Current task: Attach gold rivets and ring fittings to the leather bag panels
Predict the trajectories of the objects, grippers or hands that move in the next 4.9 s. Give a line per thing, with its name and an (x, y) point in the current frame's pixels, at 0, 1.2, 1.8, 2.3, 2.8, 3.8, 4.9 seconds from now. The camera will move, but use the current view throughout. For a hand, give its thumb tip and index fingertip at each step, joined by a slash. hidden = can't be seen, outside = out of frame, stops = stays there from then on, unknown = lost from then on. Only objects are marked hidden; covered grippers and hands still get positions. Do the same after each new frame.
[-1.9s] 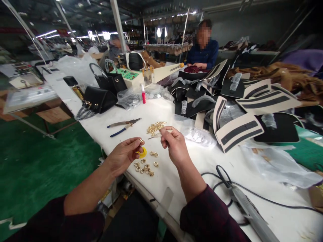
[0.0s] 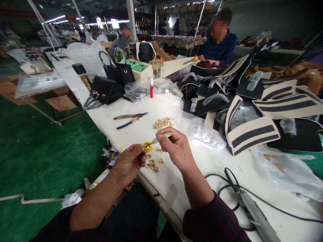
small metal hand tool: (157, 140) (157, 139) (152, 133) (124, 134) (129, 136) stops
gold ring fitting: (145, 149) (147, 147) (135, 164) (116, 198) (117, 180) outside (273, 226)
black leather panel with striped beige back: (253, 134) (253, 134) (253, 134) (253, 134) (253, 134) (253, 134) (261, 129)
left hand: (144, 145)/(142, 150) (147, 148)/(144, 145) (134, 166)/(134, 164) (112, 199)/(119, 197) (119, 190)/(123, 178) outside (253, 146)/(255, 145)
right hand: (157, 134)/(157, 138) (152, 139)/(154, 139) (154, 136)/(153, 131) (127, 136)/(125, 134) (120, 152)/(127, 148) outside (285, 234)/(264, 228)

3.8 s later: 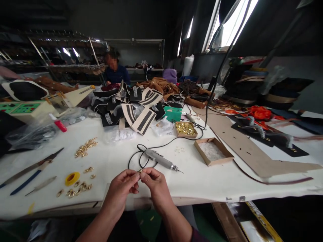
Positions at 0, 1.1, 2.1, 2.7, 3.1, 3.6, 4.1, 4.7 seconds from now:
gold ring fitting: (140, 173) (149, 154) (106, 194) (107, 197) (112, 196) (107, 199) (112, 198) hidden
black leather panel with striped beige back: (140, 118) (141, 116) (103, 188) (105, 195) (105, 200) (100, 206) (109, 207) (121, 233)
left hand: (141, 174)/(139, 177) (141, 126)/(143, 125) (97, 195)/(102, 185) (101, 204)/(107, 189) (100, 216)/(107, 193) (97, 228)/(102, 200) unknown
right hand: (141, 172)/(140, 175) (150, 153)/(149, 157) (112, 195)/(107, 199) (111, 200)/(105, 203) (116, 197)/(115, 198) (112, 207)/(102, 206) (114, 219)/(108, 203) (122, 190)/(123, 186)

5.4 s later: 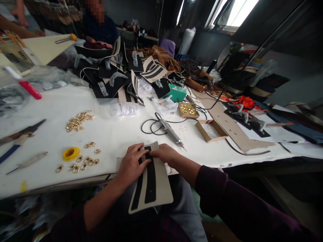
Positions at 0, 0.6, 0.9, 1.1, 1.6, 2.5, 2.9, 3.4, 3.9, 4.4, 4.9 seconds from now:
small gold screw rivet: hidden hidden hidden hidden hidden hidden hidden (180, 137) (148, 153) stops
right hand: (150, 154)/(150, 154) (153, 154)/(154, 154) (153, 153)/(155, 154) (154, 153)/(157, 152) (187, 137)/(185, 137) (181, 131)/(183, 134) (182, 131)/(184, 133) (176, 131)/(175, 133) (151, 153)/(149, 154) stops

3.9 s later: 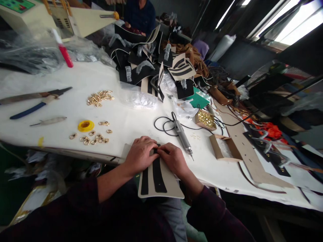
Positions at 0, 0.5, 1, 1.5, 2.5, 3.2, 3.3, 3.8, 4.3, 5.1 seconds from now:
grey corded electric screwdriver: (183, 136) (183, 136) (183, 136) (183, 136) (183, 136) (184, 129) (190, 123) (190, 132) (184, 135) (180, 137)
right hand: (159, 150)/(157, 151) (159, 150)/(157, 152) (158, 150)/(158, 151) (158, 150)/(159, 151) (159, 149)/(159, 151) (184, 137)/(183, 137) (190, 131)/(185, 131) (172, 128)/(173, 131) (166, 132)/(167, 134) (161, 135)/(164, 137)

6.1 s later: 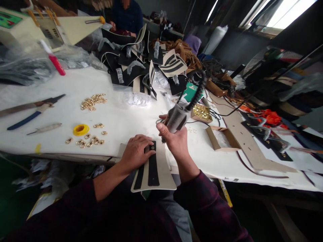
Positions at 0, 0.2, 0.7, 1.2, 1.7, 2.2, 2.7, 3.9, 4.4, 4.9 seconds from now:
black leather panel with striped beige back: (152, 167) (152, 167) (154, 179) (153, 184) (154, 214) (116, 200) (103, 189) (142, 211) (146, 209) (145, 202)
grey corded electric screwdriver: (175, 120) (163, 121) (168, 129) stops
gold ring fitting: hidden hidden (101, 126) (101, 126) (101, 126) (101, 126) (101, 126) (147, 193) (151, 192) (148, 189)
left hand: (153, 151)/(153, 145) (153, 150)/(154, 140) (150, 153)/(144, 137) (142, 166)/(129, 147) (138, 193)/(137, 164) (117, 182)/(124, 173) (100, 183)/(104, 178) (129, 201)/(144, 196) (133, 198)/(147, 195) (133, 191)/(146, 191)
right hand: (156, 124)/(159, 119) (161, 129)/(164, 121) (200, 164)/(191, 154) (181, 215)/(179, 188) (177, 208)/(161, 199) (126, 153)/(125, 151) (104, 133)/(103, 133) (147, 194)/(144, 190) (151, 194)/(149, 188) (154, 192)/(146, 191)

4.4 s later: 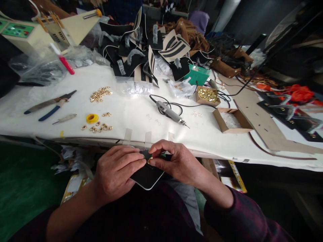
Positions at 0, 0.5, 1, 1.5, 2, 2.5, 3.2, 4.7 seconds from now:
black leather panel with striped beige back: (147, 173) (145, 167) (139, 163) (146, 159) (147, 161) stops
small gold screw rivet: hidden hidden (136, 179) (143, 171) (146, 175) (147, 175) stops
left hand: (136, 165)/(147, 162) (135, 160)/(146, 159) (149, 142)/(151, 140) (154, 135)/(153, 133) (150, 138)/(148, 122) (153, 139)/(155, 134) (154, 138)/(154, 136) (153, 139)/(154, 137)
right hand: (150, 161)/(149, 157) (152, 159)/(145, 158) (156, 140)/(157, 142) (155, 133)/(158, 134) (156, 136)/(158, 139) (157, 134)/(156, 131) (170, 128)/(170, 125) (204, 116)/(203, 117)

